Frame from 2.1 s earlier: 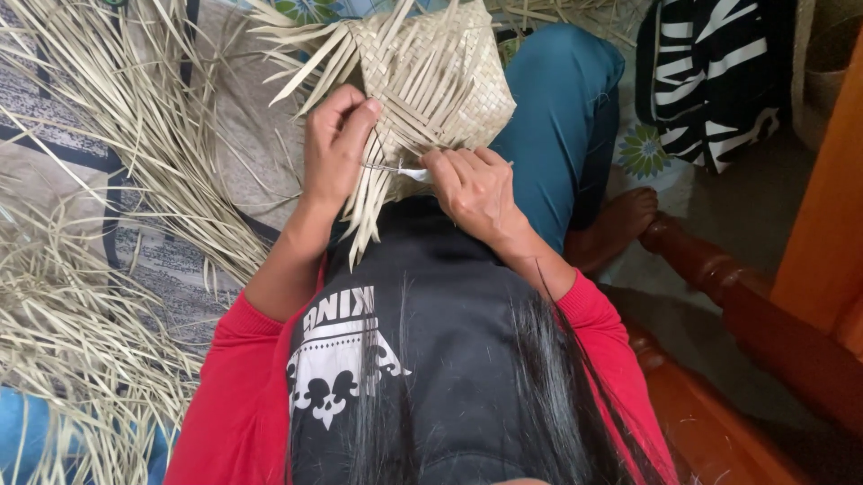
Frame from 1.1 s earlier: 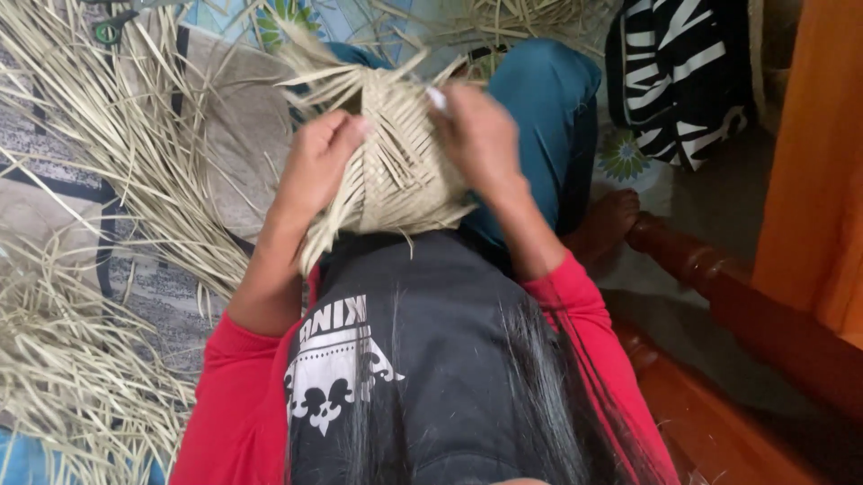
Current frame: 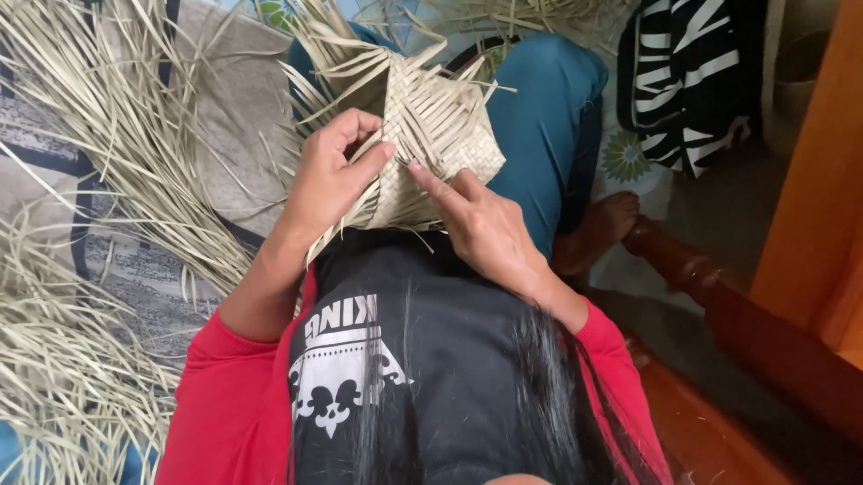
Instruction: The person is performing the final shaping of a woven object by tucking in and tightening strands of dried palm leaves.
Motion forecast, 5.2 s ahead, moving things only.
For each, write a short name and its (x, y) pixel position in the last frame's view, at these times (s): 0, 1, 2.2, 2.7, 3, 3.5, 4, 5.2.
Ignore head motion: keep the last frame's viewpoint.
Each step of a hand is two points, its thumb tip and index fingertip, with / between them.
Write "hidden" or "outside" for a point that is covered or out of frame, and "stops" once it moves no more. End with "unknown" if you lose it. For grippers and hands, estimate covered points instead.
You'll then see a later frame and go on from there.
woven palm leaf basket: (421, 137) (453, 145) (466, 148) (447, 151) (443, 151) (444, 160) (447, 160) (463, 148)
white-handled metal weaving tool: (484, 129) (446, 176) (441, 175) (434, 180) (428, 182) (484, 106) (480, 103) hidden
left hand: (398, 152)/(389, 138) (415, 182)/(416, 160) (429, 153)/(431, 128) (414, 133)/(421, 130) (411, 135)/(413, 138) (428, 158)/(427, 163) (431, 153)/(433, 166) (430, 144)/(437, 142)
right hand: (438, 204)/(410, 170) (437, 182)/(440, 171) (444, 186)/(450, 181) (429, 188)/(443, 185) (424, 193)/(434, 184) (466, 123)/(470, 124) (462, 118)/(466, 122) (480, 204)/(453, 175)

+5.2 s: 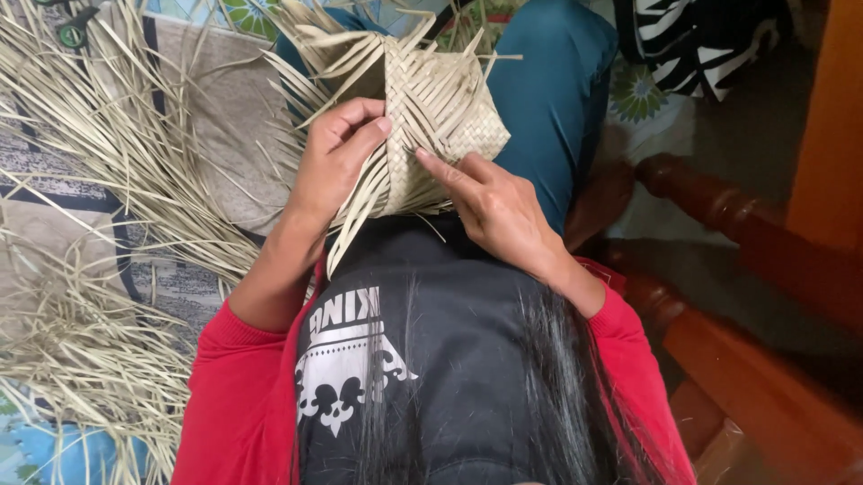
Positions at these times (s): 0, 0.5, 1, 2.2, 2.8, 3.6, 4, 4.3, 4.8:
left hand: (392, 122)/(401, 119) (405, 133)/(401, 110) (381, 118)/(381, 100) (392, 128)/(391, 121) (395, 152)/(388, 124) (384, 147)/(390, 127) (393, 149)/(398, 138) (372, 140)/(384, 125) (366, 164)/(360, 158)
right hand: (453, 181)/(417, 153) (453, 177)/(416, 146) (524, 136)/(470, 102) (443, 161)/(404, 136) (440, 164)/(405, 134) (438, 159)/(410, 141) (427, 155)/(410, 136) (433, 153)/(410, 123) (436, 160)/(413, 140)

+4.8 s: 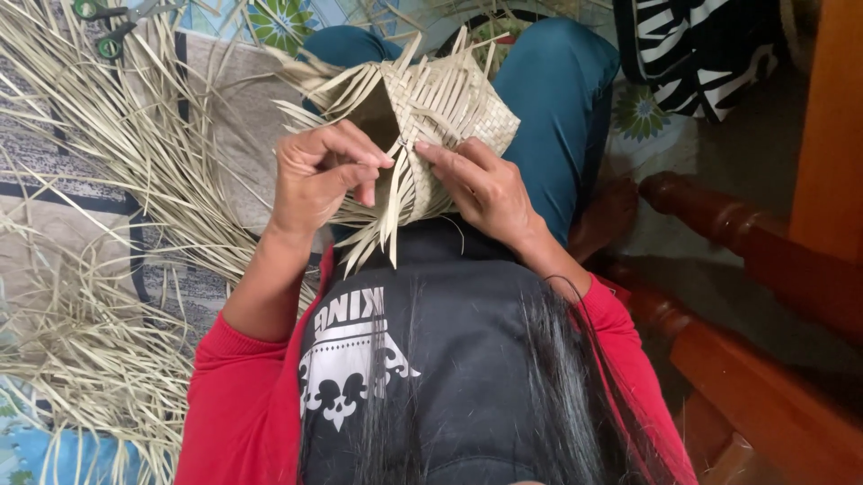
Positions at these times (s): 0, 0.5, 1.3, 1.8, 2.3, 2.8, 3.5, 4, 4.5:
white-handled metal weaving tool: hidden hidden hidden hidden hidden hidden hidden (474, 181) (432, 174)
left hand: (373, 169)/(368, 163) (395, 155)/(394, 149) (394, 145)/(390, 141) (406, 125)/(380, 155) (386, 154)/(370, 144) (404, 155)/(390, 149) (380, 128)/(368, 130) (393, 128)/(380, 136) (387, 116)/(388, 134)
right hand: (440, 166)/(419, 146) (437, 166)/(422, 146) (431, 168)/(419, 147) (433, 165)/(409, 150) (430, 184)/(416, 160) (437, 183)/(423, 159) (472, 204)/(433, 172) (443, 195)/(464, 141) (437, 163)/(427, 162)

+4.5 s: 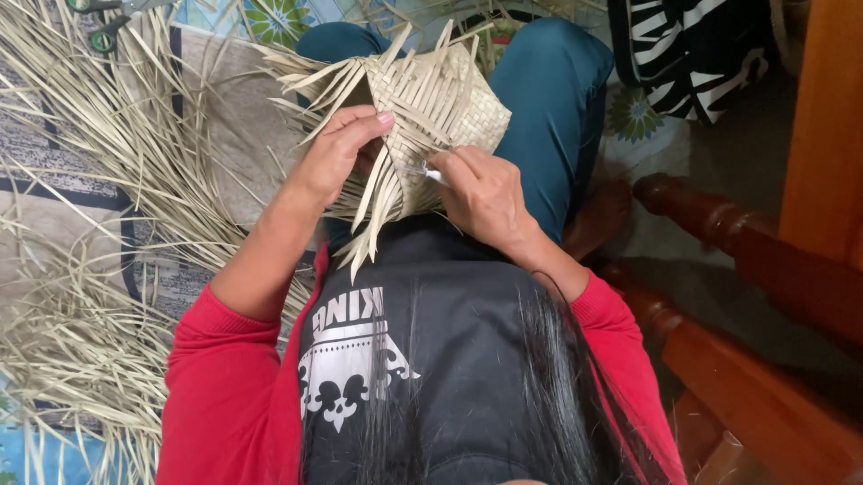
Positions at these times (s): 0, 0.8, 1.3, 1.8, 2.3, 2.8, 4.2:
left hand: (386, 114)/(387, 132) (402, 135)/(391, 148) (401, 140)/(402, 137) (401, 143)/(397, 132) (412, 165)/(406, 131) (405, 167)/(397, 142) (404, 167)/(402, 163)
right hand: (439, 162)/(428, 162) (454, 180)/(418, 160) (454, 181)/(413, 158) (448, 176)/(411, 163) (439, 173)/(410, 150) (434, 166)/(410, 157) (427, 165)/(414, 151)

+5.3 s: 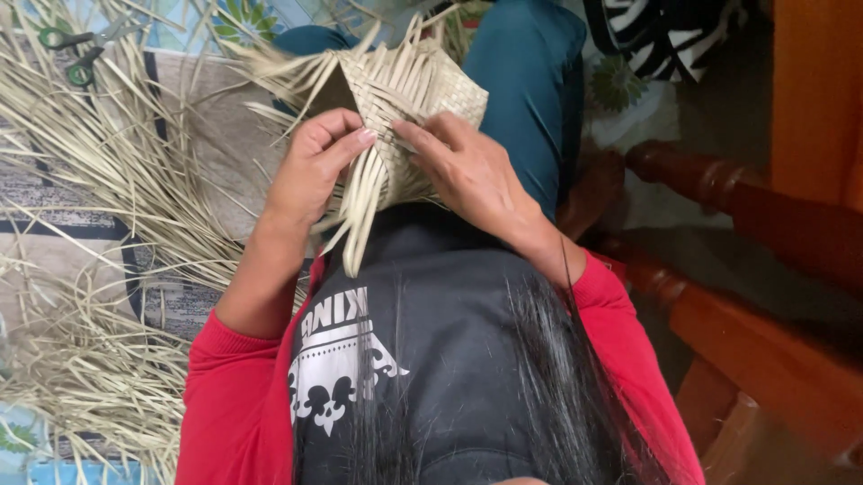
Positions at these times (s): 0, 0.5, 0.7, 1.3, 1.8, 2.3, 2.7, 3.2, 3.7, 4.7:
left hand: (369, 133)/(371, 138) (343, 137)/(366, 140) (365, 161)/(373, 159) (362, 163)/(359, 156) (365, 150)/(367, 142) (365, 143)/(369, 138) (365, 142)/(367, 139) (362, 118)/(364, 136) (361, 142)/(360, 146) (384, 136)/(374, 132)
right hand: (417, 146)/(394, 121) (409, 154)/(390, 128) (403, 162)/(412, 150) (408, 152)/(387, 127) (401, 155)/(383, 133) (404, 152)/(383, 133) (403, 153)/(382, 131) (401, 154)/(384, 133) (399, 155)/(383, 144) (422, 163)/(383, 141)

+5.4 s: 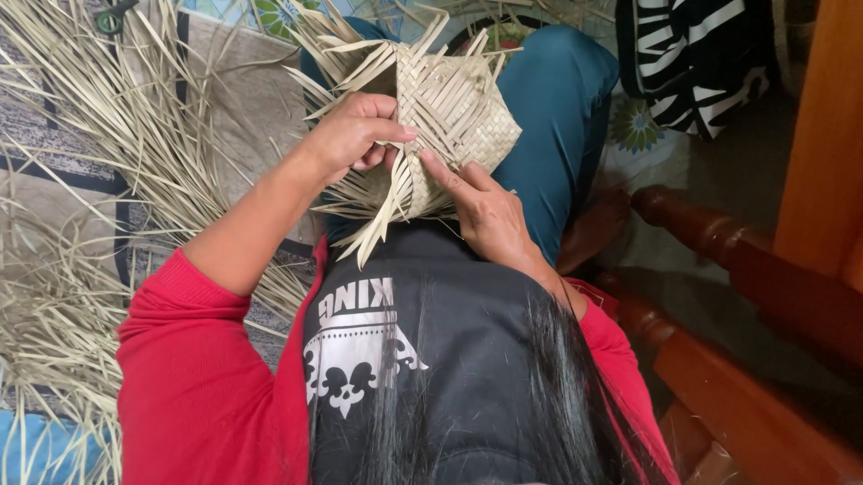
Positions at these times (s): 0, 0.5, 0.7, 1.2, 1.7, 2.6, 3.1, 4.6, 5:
white-handled metal weaving tool: hidden hidden hidden hidden hidden (423, 196) (432, 176) hidden hidden
left hand: (407, 133)/(399, 140) (410, 158)/(407, 138) (415, 135)/(414, 139) (428, 158)/(414, 142) (409, 147)/(394, 129) (408, 144)/(397, 134) (392, 136)/(387, 132) (403, 152)/(401, 120) (406, 155)/(401, 126)
right hand: (456, 194)/(426, 157) (463, 183)/(430, 155) (456, 183)/(430, 152) (467, 182)/(436, 157) (476, 196)/(437, 173) (426, 169)/(425, 166) (447, 189)/(426, 152) (446, 170)/(426, 140) (444, 169)/(425, 139)

